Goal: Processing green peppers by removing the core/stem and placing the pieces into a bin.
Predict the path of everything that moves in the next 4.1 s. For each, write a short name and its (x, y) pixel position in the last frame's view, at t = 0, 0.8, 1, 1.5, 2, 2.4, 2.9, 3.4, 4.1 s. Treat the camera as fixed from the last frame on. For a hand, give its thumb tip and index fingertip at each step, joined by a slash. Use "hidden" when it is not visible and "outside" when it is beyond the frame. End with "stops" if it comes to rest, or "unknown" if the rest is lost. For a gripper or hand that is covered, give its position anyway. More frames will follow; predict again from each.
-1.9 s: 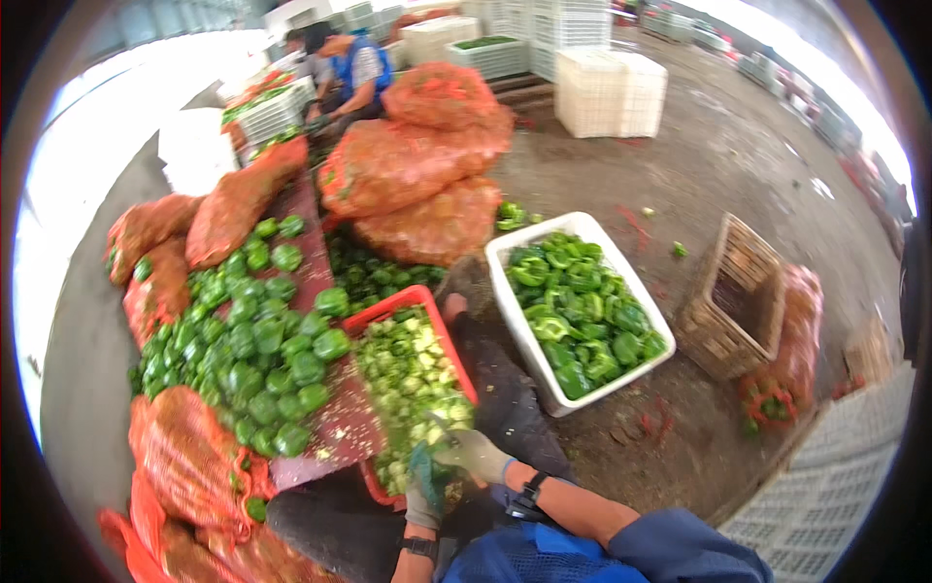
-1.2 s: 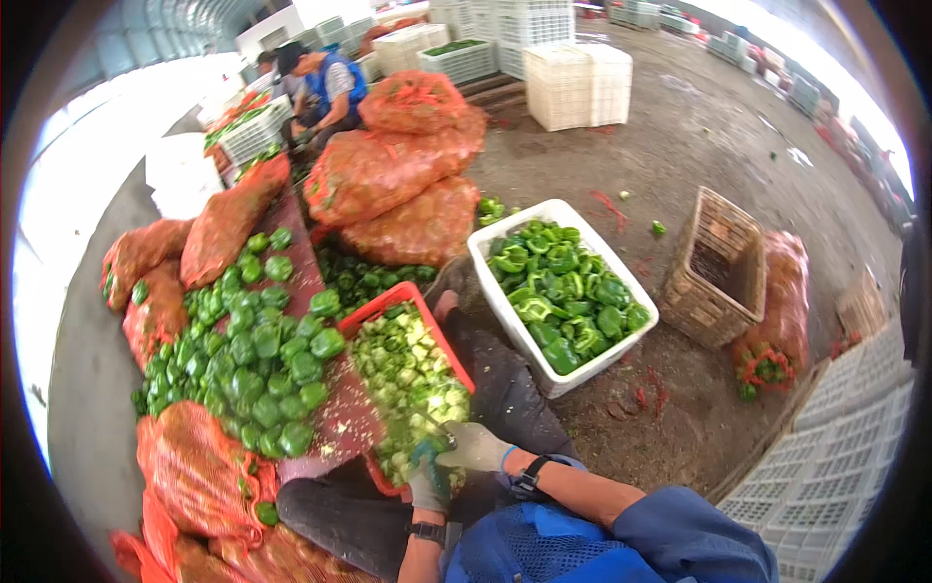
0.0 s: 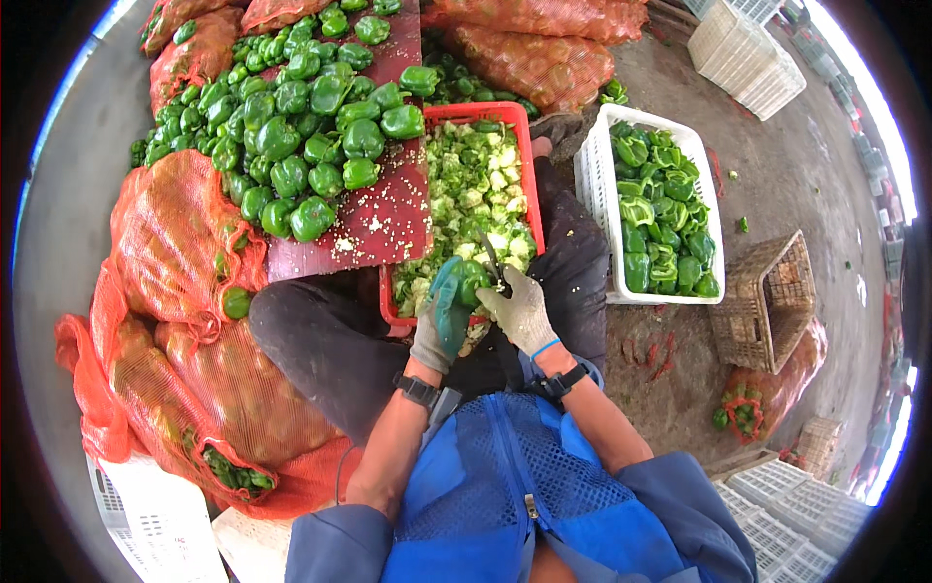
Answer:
curved knife with wooden handle: (494, 264) (503, 263) (505, 265) (500, 263) (439, 255) (417, 265) (410, 255) (408, 250) (405, 242)
green bell pepper: (469, 281) (474, 283) (468, 286) (440, 270) (392, 252) (392, 255) (393, 248) (397, 249) (386, 276)
left hand: (455, 283)/(461, 261) (461, 277)/(466, 257) (460, 275)/(467, 262) (415, 263)/(431, 246) (395, 261)/(369, 240) (389, 262)/(367, 245) (391, 269)/(371, 249) (393, 265)/(376, 250) (387, 271)/(380, 257)
right hand: (482, 291)/(494, 288) (489, 286)/(495, 278) (489, 284)/(487, 278) (491, 289)/(495, 291) (445, 279)/(451, 268) (426, 281)/(429, 268) (415, 273)/(424, 270) (422, 282)/(424, 276) (413, 275)/(419, 283)

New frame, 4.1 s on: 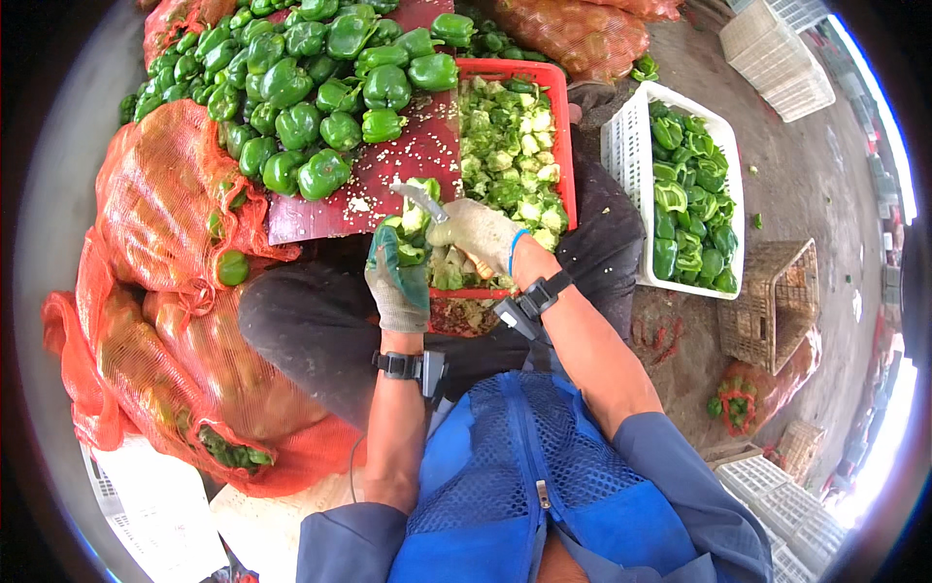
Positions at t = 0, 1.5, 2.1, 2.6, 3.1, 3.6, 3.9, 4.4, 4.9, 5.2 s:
curved knife with wooden handle: (428, 206) (449, 157) (432, 234) (439, 259) (488, 231) (454, 255) (480, 235) (489, 251) (459, 268) (455, 264)
green bell pepper: (405, 242) (416, 250) (430, 247) (447, 258) (440, 267) (452, 271) (450, 267) (460, 272) (452, 277) (454, 278)
green pepper half with core: (421, 203) (420, 173) (414, 150) stops
left hand: (407, 237)/(398, 220) (386, 232)/(422, 211) (402, 240)/(427, 217) (416, 253)/(434, 226) (452, 259)/(439, 227) (436, 255)/(437, 232) (438, 253)/(443, 231) (430, 252)/(456, 240) (433, 266)/(450, 240) (435, 260)/(449, 239)
right hand: (435, 242)/(441, 252) (429, 193)/(445, 192) (434, 252)/(448, 247) (444, 285)/(456, 272) (465, 266)/(473, 259) (460, 279)/(473, 269) (470, 260)/(478, 258) (477, 260)/(492, 249) (459, 286)/(471, 276) (459, 286)/(471, 280)

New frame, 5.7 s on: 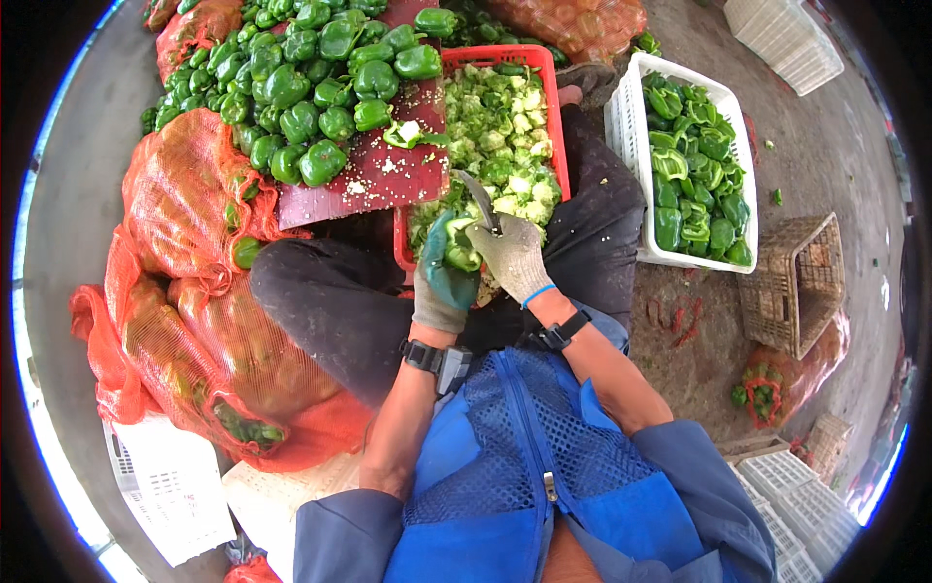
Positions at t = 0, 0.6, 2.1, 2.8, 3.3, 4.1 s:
curved knife with wooden handle: (486, 210) (460, 239) (499, 194) (481, 214) (500, 204) (493, 236)
green bell pepper: (462, 245) (460, 251) (420, 214) (474, 238) (468, 229) (482, 236)
left hand: (437, 232)/(451, 212) (458, 243)/(459, 215) (391, 199)/(411, 175) (457, 214)/(471, 194) (464, 221)/(468, 197) (469, 221)/(481, 201)
right hand: (473, 228)/(491, 236) (464, 263)/(475, 263) (480, 214)/(494, 219) (477, 243)/(491, 253) (486, 225)/(501, 233) (487, 248)/(493, 249)

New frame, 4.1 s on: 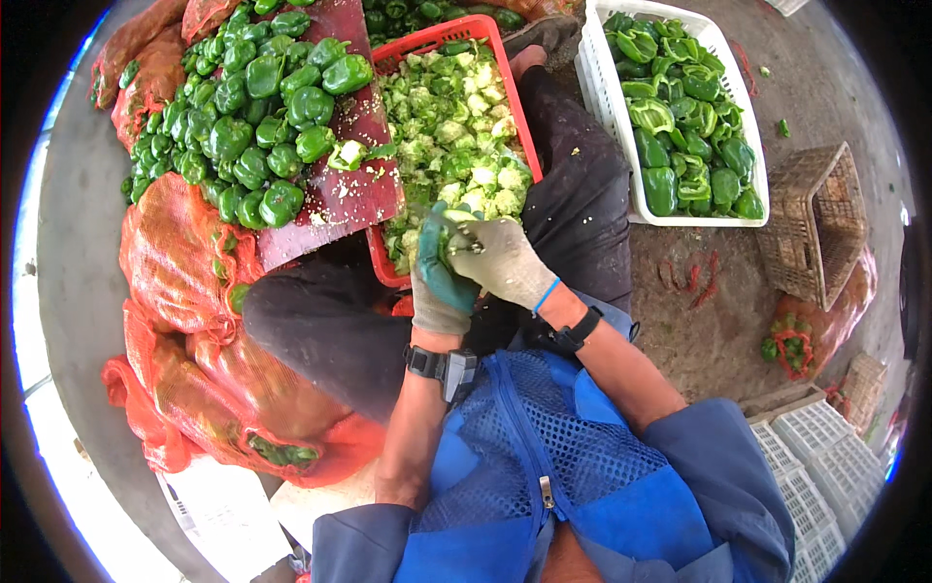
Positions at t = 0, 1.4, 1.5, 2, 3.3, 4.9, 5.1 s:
curved knife with wooden handle: (465, 238) (515, 211) (525, 214) (514, 205) (492, 216) (488, 225) (473, 226)
green bell pepper: (454, 239) (498, 148) (523, 118) hidden hidden hidden hidden
green pepper half with core: (347, 154) (347, 154) (347, 154) (350, 154) (461, 226) (462, 233) (470, 240)
left hand: (436, 227)/(447, 201) (468, 135)/(484, 112) (490, 113)/(508, 89) (375, 160)/(350, 132) (463, 228)/(461, 210) (476, 252)/(476, 228) (487, 252)/(492, 228)
right hand: (459, 253)/(468, 251) (496, 220)/(495, 225) (499, 216)/(494, 218) (505, 221)/(492, 206) (482, 233)/(497, 212) (478, 238)/(497, 227) (486, 241)/(499, 233)

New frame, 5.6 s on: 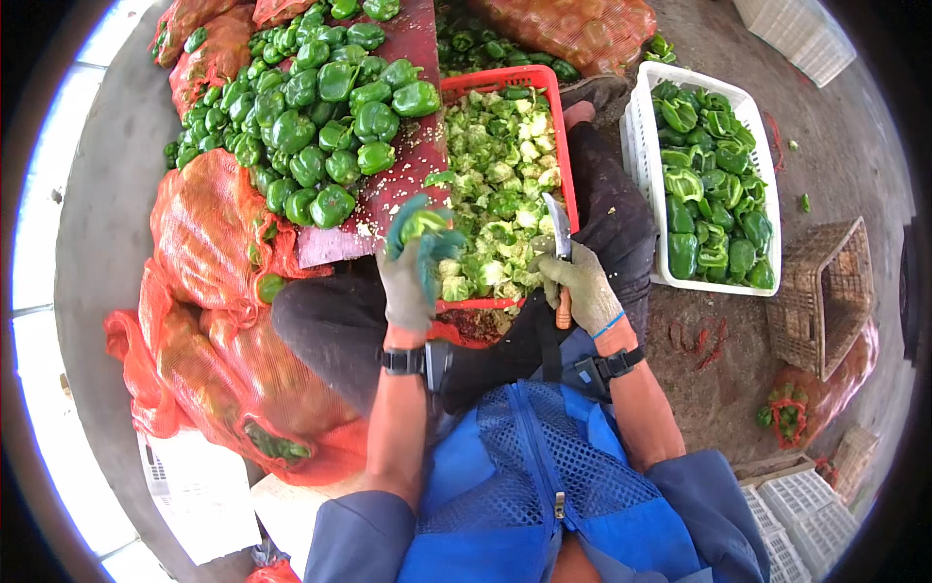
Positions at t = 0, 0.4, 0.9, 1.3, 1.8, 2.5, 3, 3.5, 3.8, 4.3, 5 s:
curved knife with wooden handle: (562, 245) (548, 248) (550, 242) (552, 237) (549, 236) (467, 205) (481, 184) (499, 190) (504, 194) (485, 211) (456, 255)
green pepper half with core: (424, 224) (408, 202) hidden hidden hidden hidden hidden hidden hidden hidden hidden
large green bell pepper: (332, 206) (332, 206) (332, 206) (332, 206) (341, 201) (374, 199) (435, 224) (449, 228) (455, 226) (413, 235) (416, 238)
left hand: (434, 233)/(425, 198) (405, 204)/(413, 194) (621, 158)/(615, 110) (311, 205)/(299, 196) (346, 212)/(329, 198) (381, 214)/(364, 193) (435, 245)/(428, 217) (450, 252)/(432, 218) (481, 251)/(431, 210) (377, 245)/(423, 224) (392, 247)/(428, 224)
right hand: (546, 261)/(538, 258) (537, 267)/(535, 266) (554, 249)/(548, 257) (546, 250)/(537, 261) (540, 250)/(535, 261) (448, 231)/(461, 232) (464, 202)/(469, 223) (481, 207)/(482, 224) (489, 206)/(488, 224) (479, 240)/(486, 243) (457, 282)/(466, 268)

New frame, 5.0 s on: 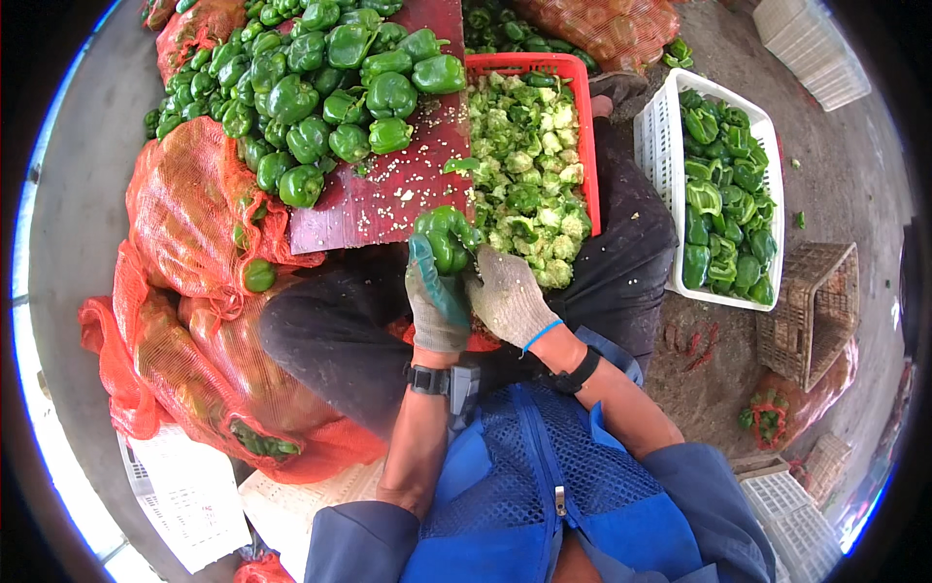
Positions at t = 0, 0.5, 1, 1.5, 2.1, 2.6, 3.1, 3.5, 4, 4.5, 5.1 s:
curved knife with wooden handle: (470, 251) (463, 241) (430, 230) (424, 177) (424, 234) (469, 215) (508, 261) (504, 270) (515, 278) (561, 259) (575, 247)
large green bell pepper: (444, 238) (439, 226) (415, 226) (394, 247) (417, 255) (461, 277) (482, 271) (487, 278) (496, 292) (482, 285) (479, 276)
left hand: (407, 241)/(445, 216) (444, 238)/(429, 218) (411, 236)/(410, 226) (377, 254)/(399, 231) (391, 249)/(418, 227) (446, 268)/(475, 260) (457, 264)/(496, 258) (487, 289)/(485, 266) (493, 289)/(492, 267) (446, 270)/(491, 257) (445, 264)/(485, 239)
right hand: (470, 280)/(480, 265) (471, 268)/(477, 254) (458, 261)/(461, 252) (429, 212)/(449, 227) (426, 252)/(432, 232) (475, 243)/(487, 237) (496, 285)/(509, 270) (501, 297)/(515, 280) (511, 314)/(520, 319) (533, 292)/(533, 300) (547, 269)/(547, 272)

